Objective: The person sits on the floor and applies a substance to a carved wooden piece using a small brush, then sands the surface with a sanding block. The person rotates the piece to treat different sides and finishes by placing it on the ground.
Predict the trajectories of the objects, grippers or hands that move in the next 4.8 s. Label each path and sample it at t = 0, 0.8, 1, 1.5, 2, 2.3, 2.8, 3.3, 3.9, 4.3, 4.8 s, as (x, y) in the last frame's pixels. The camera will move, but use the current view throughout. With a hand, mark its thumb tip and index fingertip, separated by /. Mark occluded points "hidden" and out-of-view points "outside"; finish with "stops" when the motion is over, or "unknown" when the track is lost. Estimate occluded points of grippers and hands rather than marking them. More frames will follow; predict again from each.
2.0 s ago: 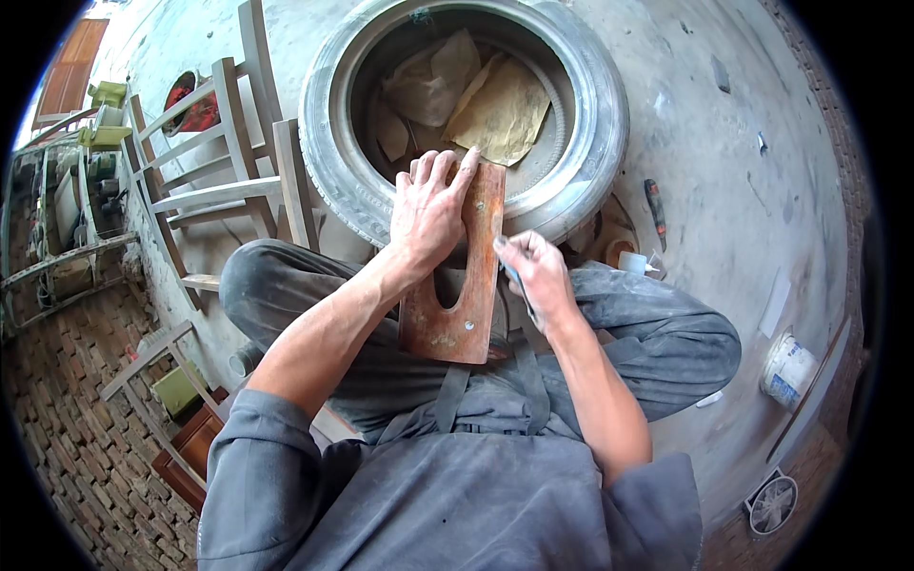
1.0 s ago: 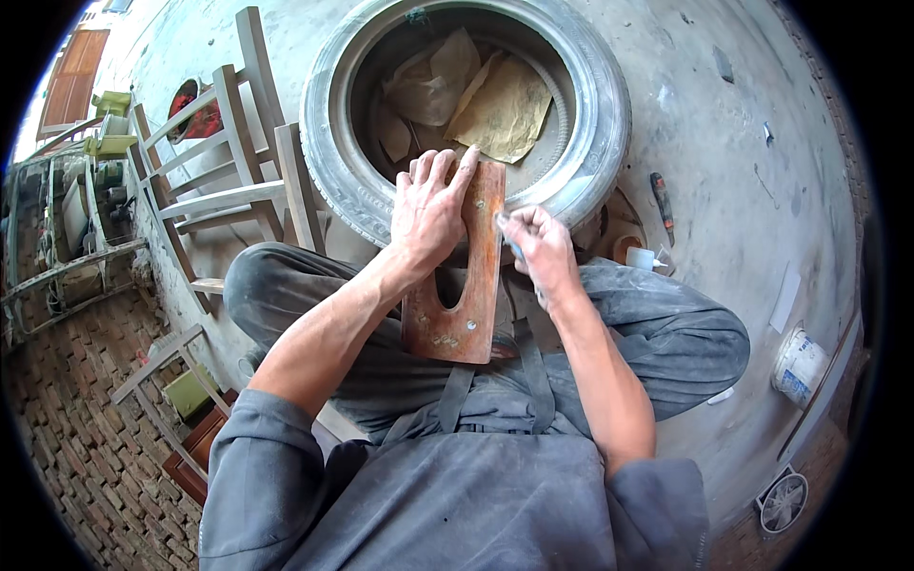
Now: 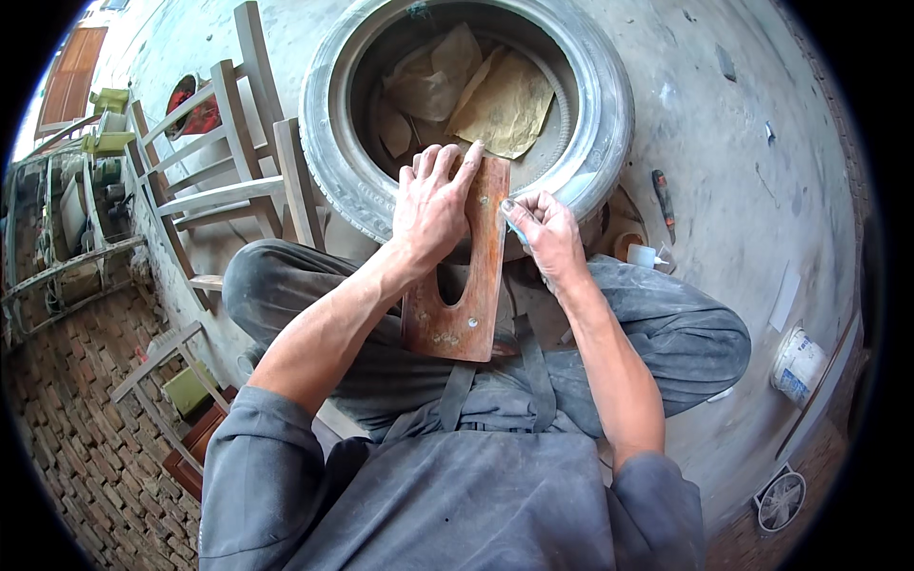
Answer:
folded blue sandpaper: (516, 226) (511, 259) (514, 235) (520, 228) (513, 296) (529, 195) (516, 297) (502, 374) (510, 346) (507, 359) (507, 360)
right hand: (503, 212)/(508, 219) (501, 240)/(509, 244) (504, 218)/(508, 225) (502, 203)/(511, 210) (494, 258)/(504, 265) (504, 165)/(515, 177) (493, 279)/(504, 282) (486, 368)/(496, 364) (489, 346)/(502, 348) stops

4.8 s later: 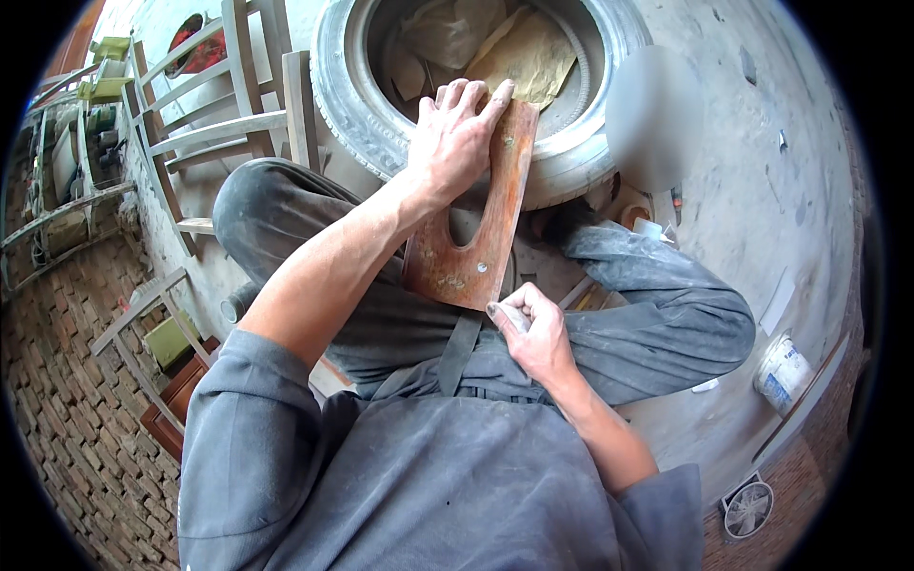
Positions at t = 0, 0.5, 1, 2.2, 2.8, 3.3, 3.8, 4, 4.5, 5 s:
carved wooden tissue box: (470, 207) (473, 206) (475, 205) (481, 211) (482, 214) (482, 214) (482, 215) (481, 236) (476, 215) (489, 218)
folded blue sandpaper: (511, 315) (540, 169) (544, 165) (530, 137) (513, 133) (538, 147) (550, 191) (474, 169) (546, 187) (543, 152)
left hand: (478, 134)/(507, 83) (479, 136)/(504, 82) (473, 143)/(485, 82) (481, 181)/(447, 122) (479, 186)/(448, 125) (485, 185)/(451, 123) (485, 185)/(451, 123) (487, 180)/(449, 126) (480, 230)/(453, 186) (495, 272)/(430, 207)
right hand: (494, 299)/(509, 304) (522, 174)/(532, 189) (525, 141)/(537, 159) (486, 125)/(495, 122) (469, 123)/(481, 123) (505, 134)/(518, 132) (548, 182)/(529, 126) (480, 168)/(473, 113) (545, 186)/(549, 133) (568, 161)/(509, 102)

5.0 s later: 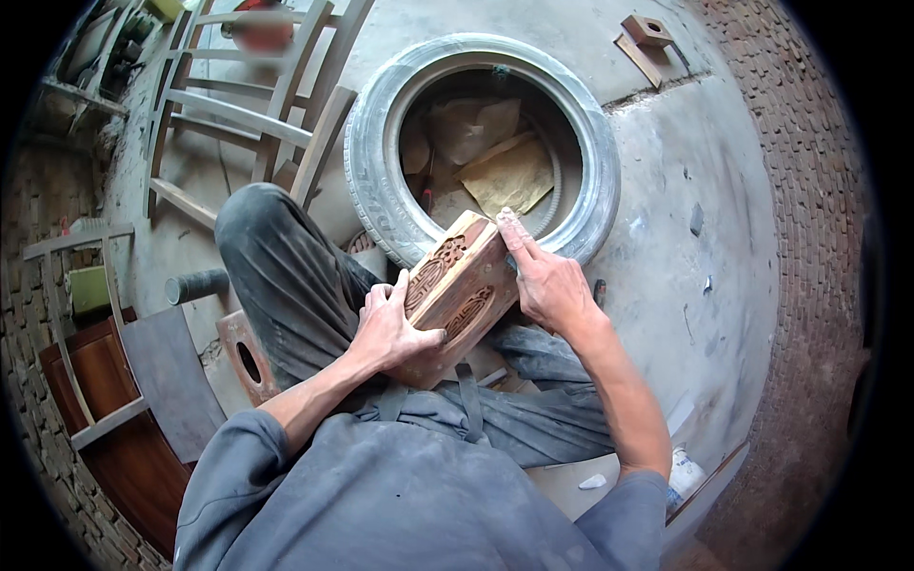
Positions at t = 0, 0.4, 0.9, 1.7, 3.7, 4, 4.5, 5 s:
carved wooden tissue box: (450, 297) (456, 293) (451, 298) (467, 302) (462, 313) (461, 321) (466, 313) (459, 311)
folded blue sandpaper: (511, 260) (495, 342) (473, 428) (550, 374) (517, 241) (515, 244) (444, 307) (482, 275)
left hand: (438, 341)/(397, 272) (440, 343)/(400, 274) (436, 327)/(413, 275) (438, 354)/(422, 279) (460, 330)/(438, 277) (431, 341)/(384, 308) (439, 334)/(403, 307) (433, 324)/(398, 302)
right hand: (525, 271)/(502, 216) (481, 339)/(447, 294) (485, 413)/(480, 390) (551, 389)/(546, 363) (508, 273)/(495, 233) (512, 265)/(506, 229) (451, 316)/(430, 276) (472, 294)/(455, 259)

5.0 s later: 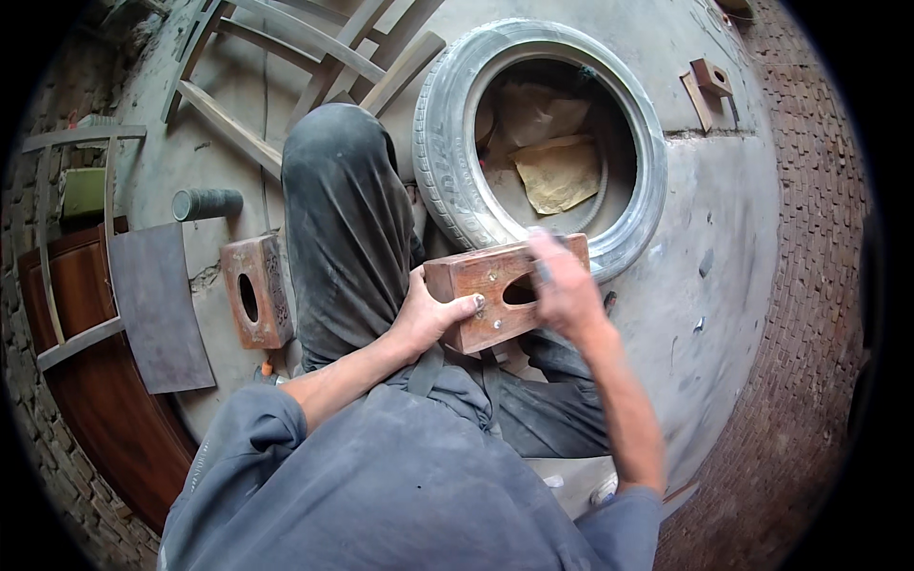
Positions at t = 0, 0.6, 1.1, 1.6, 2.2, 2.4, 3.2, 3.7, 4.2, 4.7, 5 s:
carved wooden tissue box: (504, 291) (507, 287) (504, 277) (509, 262) (505, 254) (506, 254) (507, 257) (509, 247) (511, 236) (530, 224) (539, 208)
folded blue sandpaper: (541, 263) (500, 278) (484, 222) (479, 308) (473, 368) (486, 363) (491, 315) (548, 284) (533, 262) (597, 239) (621, 206)
left hand: (481, 299)/(439, 267) (479, 295)/(439, 265) (451, 232)/(468, 247) (443, 226)/(464, 241) (436, 220)/(459, 239) (434, 224)/(459, 234) (450, 236)/(456, 235) (455, 228)/(467, 240) (447, 211)/(469, 230) (486, 183)/(494, 188) (479, 162)/(500, 163)
right hand: (526, 279)/(519, 240) (504, 284)/(489, 245) (492, 254)/(461, 215) (506, 323)/(460, 299) (478, 392)/(456, 361) (481, 389)/(470, 351) (484, 336)/(492, 297) (525, 302)/(545, 271) (500, 286)/(517, 246) (572, 270)/(578, 230) (596, 244)/(600, 192)

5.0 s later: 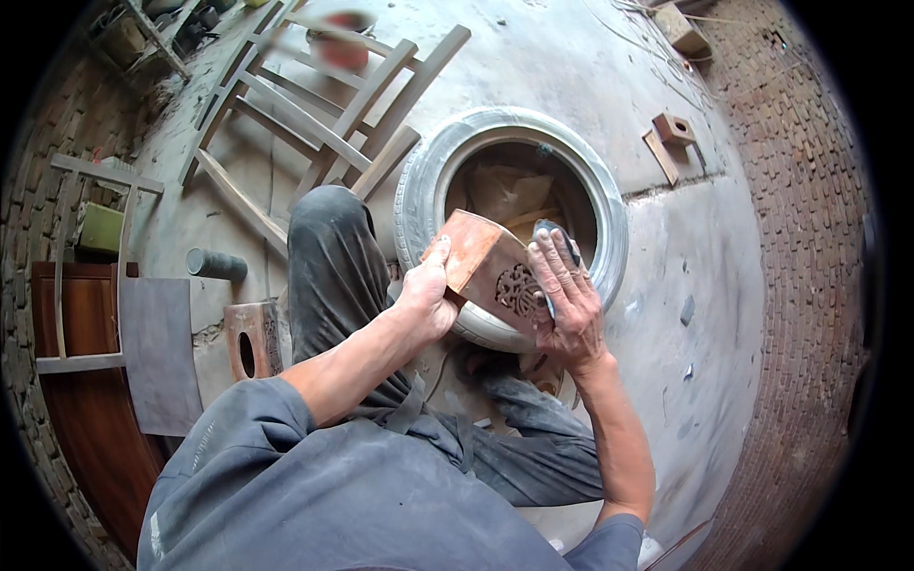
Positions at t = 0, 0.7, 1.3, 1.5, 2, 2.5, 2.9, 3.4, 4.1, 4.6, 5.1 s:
carved wooden tissue box: (497, 271) (495, 356) (478, 372) (479, 371) (489, 373) (450, 349) (450, 357) (507, 357) (508, 411) (532, 384) (494, 350)
folded blue sandpaper: (554, 254) (473, 351) (499, 336) (511, 357) (606, 333) (548, 376) (505, 390) (605, 351) (562, 308) (632, 338) (521, 385)
left hand: (442, 235)/(463, 237) (455, 305)/(481, 300) (442, 310)/(466, 306) (446, 319)/(464, 318) (479, 348)/(487, 338) (463, 416)/(458, 414) (458, 426)/(461, 419) (439, 452)/(454, 446) (450, 490)/(493, 432) (540, 409)/(552, 387) (502, 415)/(521, 391)
right hand: (537, 290)/(533, 245) (482, 371)/(463, 322) (488, 366)/(494, 315) (508, 384)/(503, 339) (593, 377)/(596, 334) (527, 433)/(534, 387) (481, 441)/(494, 394) (616, 358)/(604, 340) (585, 322)/(536, 309) (640, 343)/(617, 325) (495, 418)/(522, 363)

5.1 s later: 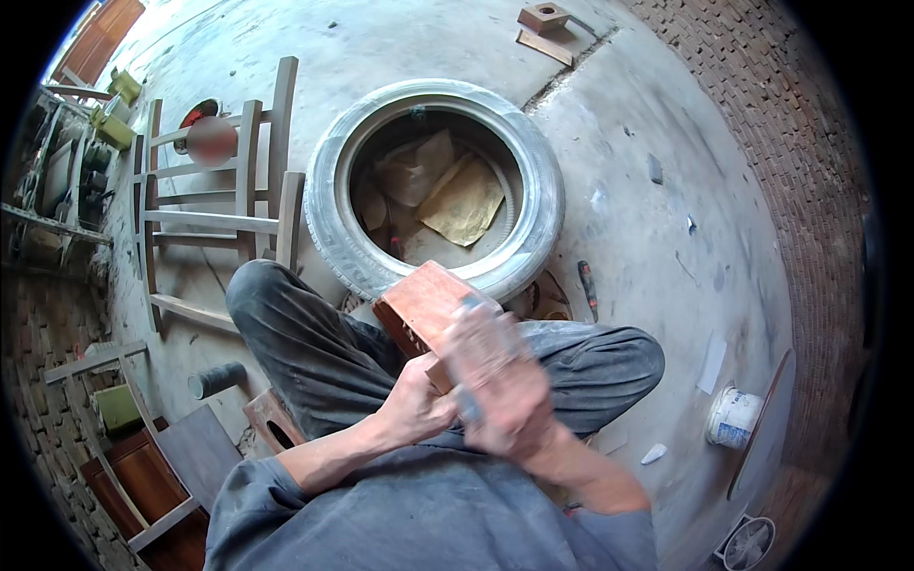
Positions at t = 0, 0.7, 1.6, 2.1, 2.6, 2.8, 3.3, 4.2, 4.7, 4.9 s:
carved wooden tissue box: (436, 328) (418, 336) (440, 358) (481, 383) (452, 400) (445, 387) (442, 370) (416, 378) (425, 398) (424, 399)
folded blue sandpaper: (468, 350) (476, 323) (527, 282) (524, 290) (534, 304) (543, 323) (479, 413) (537, 331) (461, 437) (494, 354)
left hand: (479, 383)/(483, 352) (465, 390)/(464, 345) (465, 380)/(469, 353) (468, 461)/(488, 440) (486, 456)/(500, 407) (491, 460)/(501, 405) (503, 452)/(514, 423) (422, 380)/(431, 361) (418, 369)/(446, 380) (418, 370)/(446, 382)
right hand: (466, 391)/(451, 332) (445, 373)/(442, 314) (504, 314)/(499, 273) (524, 317)/(504, 316) (550, 317)/(530, 271) (547, 391)/(529, 338) (491, 439)/(465, 417) (544, 379)/(514, 338) (475, 432)/(441, 422) (504, 376)/(475, 348)

